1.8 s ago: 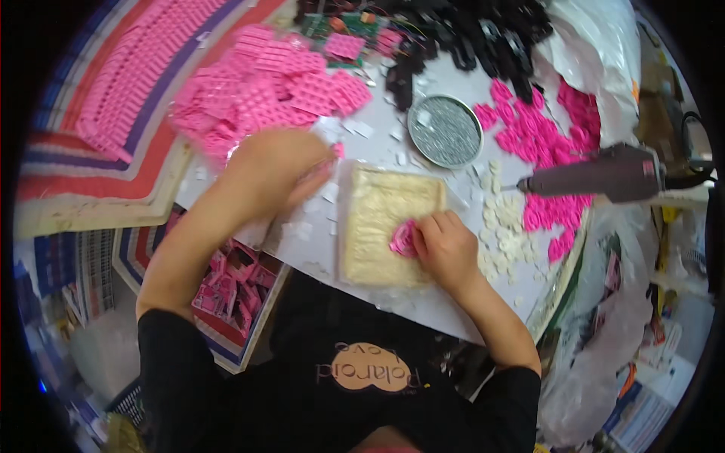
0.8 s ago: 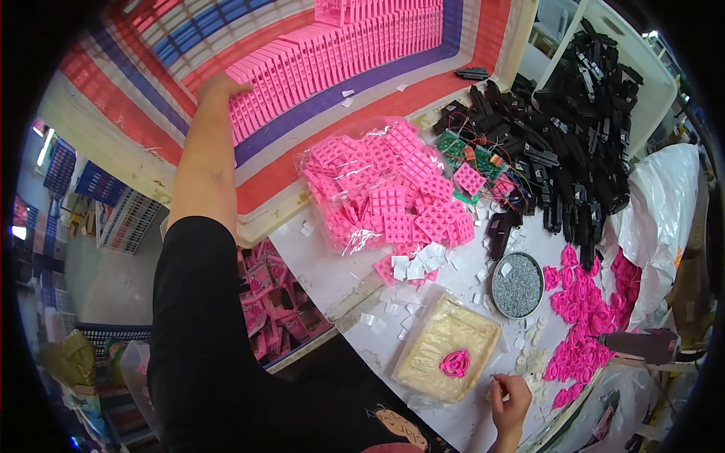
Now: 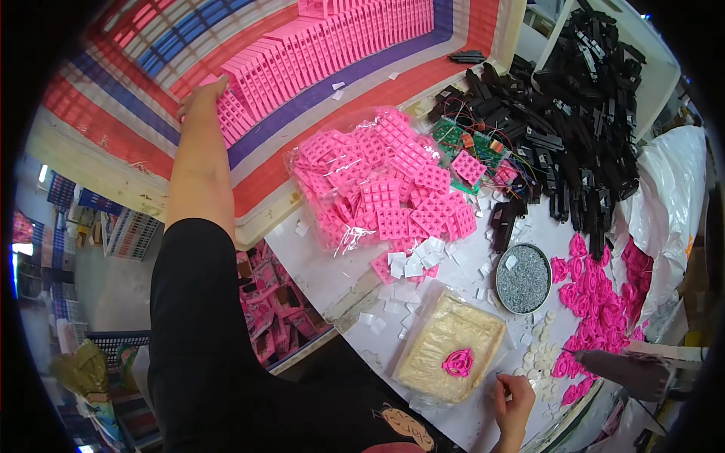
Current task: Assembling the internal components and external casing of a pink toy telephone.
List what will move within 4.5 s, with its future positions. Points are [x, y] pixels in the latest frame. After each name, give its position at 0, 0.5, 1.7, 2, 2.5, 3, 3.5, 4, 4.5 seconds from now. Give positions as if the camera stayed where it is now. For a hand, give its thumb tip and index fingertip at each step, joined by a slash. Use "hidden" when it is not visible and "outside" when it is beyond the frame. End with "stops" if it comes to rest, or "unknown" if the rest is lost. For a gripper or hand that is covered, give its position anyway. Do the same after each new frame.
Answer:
stack of pink plastic casing panels: [230, 111] [226, 117] [212, 92] [274, 44] [324, 75] [302, 41] [470, 201] [448, 191] [405, 127]
left hand: [226, 81]/[195, 94] [223, 96]/[220, 100] [205, 49]/[208, 60] [232, 32]/[249, 35] [310, 94]/[308, 89] [269, 59]/[279, 60] [429, 168]/[463, 151] [570, 156]/[516, 153] [334, 35]/[368, 55]
right hand: [502, 383]/[502, 379] [504, 382]/[504, 379] [497, 390]/[500, 387] [502, 392]/[505, 390] [498, 394]/[502, 392] [486, 362]/[491, 355] [522, 202]/[538, 146] [522, 232]/[487, 177] [482, 138]/[444, 108]

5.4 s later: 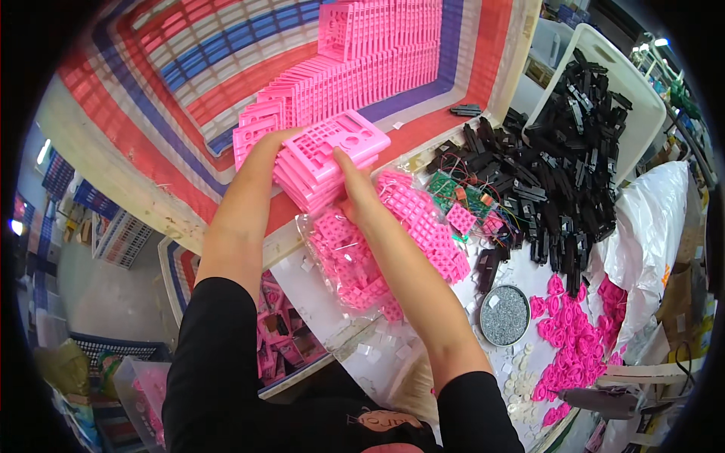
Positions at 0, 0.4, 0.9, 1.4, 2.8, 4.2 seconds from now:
stack of pink plastic casing panels: [328, 156] [336, 155] [336, 156] [335, 157] [378, 131] [381, 130]
pink toy casing panel: [253, 143] [251, 152] [252, 135] [250, 141] [261, 123] [241, 124]
left hand: [317, 125]/[318, 134] [297, 144]/[259, 127] [300, 137]/[264, 105] [281, 114]/[246, 119] [310, 127]/[262, 112] [256, 147]/[240, 135]
right hand: [339, 149]/[349, 148] [349, 152]/[357, 150] [338, 177]/[371, 156] [346, 174]/[376, 155] [405, 116]/[425, 105] [427, 133]/[452, 118]

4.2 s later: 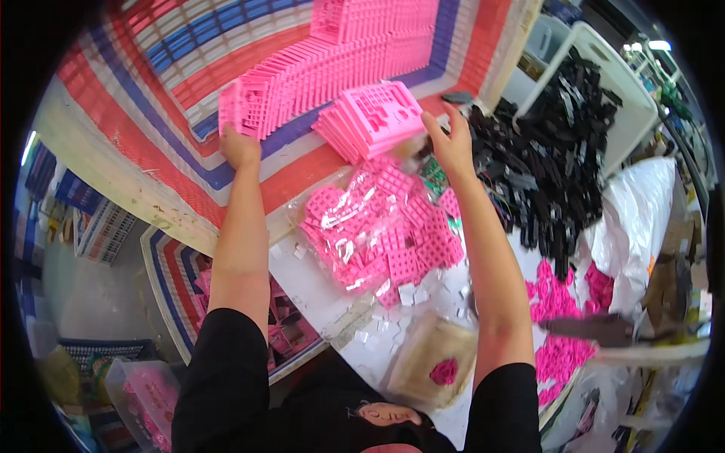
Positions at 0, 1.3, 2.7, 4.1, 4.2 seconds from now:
pink toy casing panel: [232, 110] [444, 340] [464, 351] [460, 358] [461, 359]
Hello Kitty printed face card: hidden [586, 421] [440, 360] [444, 367] [444, 368]
left hand: [242, 135]/[226, 122] [419, 345]/[430, 322] [434, 362]/[424, 309] [446, 370]/[434, 307] [447, 371]/[435, 308]
right hand: [422, 121]/[445, 108] [575, 428]/[578, 429] [453, 391]/[464, 369] [452, 402]/[463, 377] [452, 404]/[462, 377]

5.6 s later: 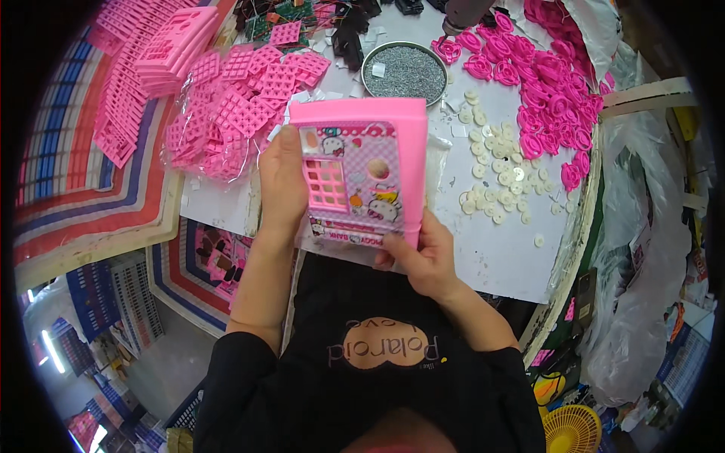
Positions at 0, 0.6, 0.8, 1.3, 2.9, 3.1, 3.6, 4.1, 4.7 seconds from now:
pink toy casing panel: [359, 173] [370, 181] [372, 165] [386, 171] [369, 185] [371, 183] [391, 190] stops
Hello Kitty printed face card: [351, 185] [363, 199] [362, 186] hidden hidden hidden hidden hidden hidden
left hand: [277, 125]/[314, 138] [304, 187]/[326, 170] [306, 177]/[318, 146] [331, 196]/[328, 175] [325, 172]/[311, 128] [351, 211]/[342, 159] [326, 212]/[318, 183] [333, 246]/[328, 235] [382, 247]/[388, 212]
right hand: [386, 239]/[383, 210] [421, 179]/[421, 157] [429, 170]/[426, 140] [419, 183]/[433, 157] [421, 238]/[429, 223] [421, 238]/[430, 225] [484, 173]/[492, 170] [494, 183]/[494, 178] [418, 205]/[433, 205]

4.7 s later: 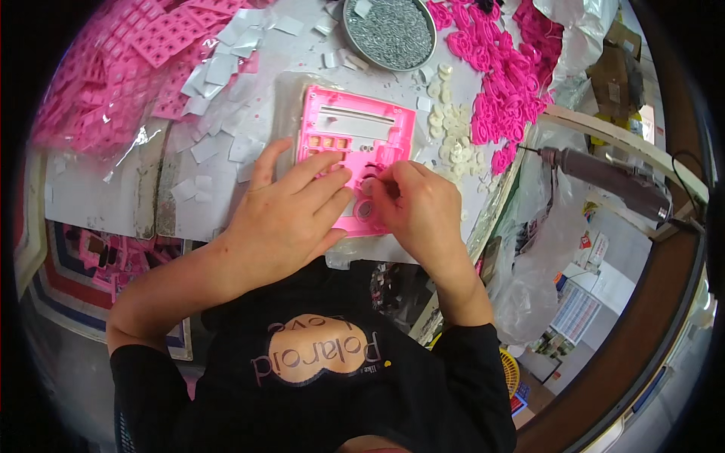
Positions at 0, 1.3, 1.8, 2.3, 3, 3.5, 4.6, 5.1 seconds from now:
dark electric screwdriver: [612, 181] [602, 117] [569, 263] [567, 263] [557, 240] [557, 241] [541, 253] [545, 249]
left hand: [330, 234]/[344, 194] [382, 28]/[370, 24] [369, 210]/[376, 205] [364, 217]/[373, 193] [346, 221]/[363, 188] [337, 203]/[361, 190] stops
right hand: [374, 184]/[389, 184] [643, 129]/[634, 80] [572, 293]/[557, 241] [553, 298]/[539, 246] [500, 250]/[497, 203] [513, 252]/[498, 204] [485, 262]/[475, 221] [481, 256]/[474, 215]

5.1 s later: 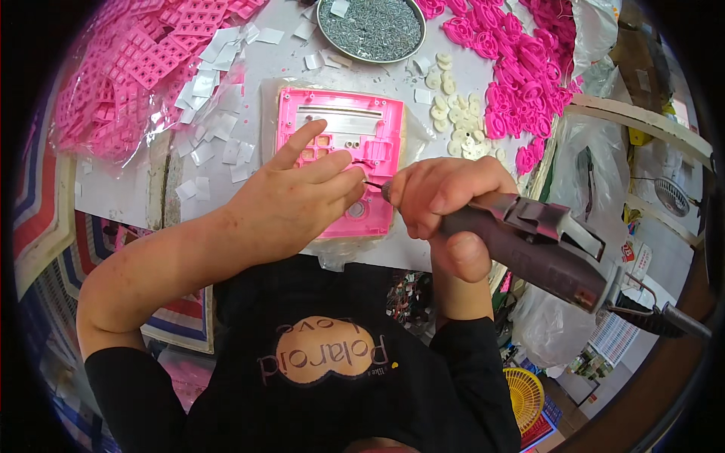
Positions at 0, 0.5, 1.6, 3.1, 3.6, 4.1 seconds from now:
dark electric screwdriver: [512, 236] [469, 238] [621, 12] stops
pink button keypad: hidden hidden [285, 197] hidden [305, 170] [305, 170]
left hand: [330, 206]/[351, 189] [342, 214]/[350, 200] [277, 218]/[296, 202] outside unknown
right hand: [447, 253]/[444, 202] [405, 239]/[407, 194] [303, 235]/[281, 216] [302, 255]/[292, 171] [311, 221]/[298, 165] outside

